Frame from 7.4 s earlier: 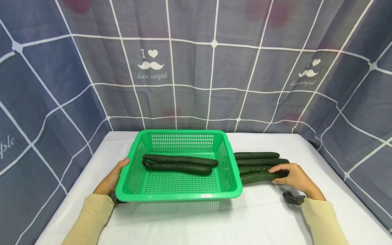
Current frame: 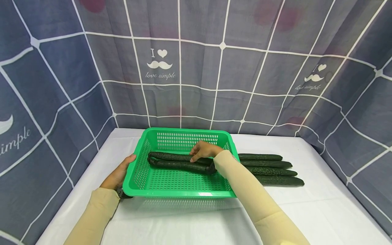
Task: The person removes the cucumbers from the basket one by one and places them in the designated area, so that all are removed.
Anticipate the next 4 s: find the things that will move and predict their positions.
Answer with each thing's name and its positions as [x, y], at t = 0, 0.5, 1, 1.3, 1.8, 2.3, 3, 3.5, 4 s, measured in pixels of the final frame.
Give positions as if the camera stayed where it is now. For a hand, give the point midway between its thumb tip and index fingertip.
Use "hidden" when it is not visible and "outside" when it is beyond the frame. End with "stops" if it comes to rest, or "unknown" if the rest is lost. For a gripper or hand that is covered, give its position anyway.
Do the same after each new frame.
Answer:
dark green cucumber: [183, 158] [182, 155] [183, 153] [182, 151] [182, 148] [180, 143] [180, 134] [187, 133] [202, 134]
right hand: [188, 161] [188, 157] [187, 155] [187, 154] [186, 148] [186, 144] [190, 134] [200, 132] [218, 134]

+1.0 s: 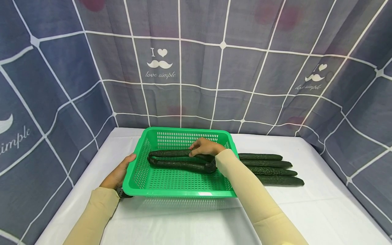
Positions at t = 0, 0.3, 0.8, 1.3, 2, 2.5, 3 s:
dark green cucumber: [183, 152] [182, 151] [182, 147] [180, 143] [180, 134] [187, 133] [202, 134]
right hand: [187, 154] [187, 154] [186, 148] [186, 143] [190, 133] [201, 132] [218, 134]

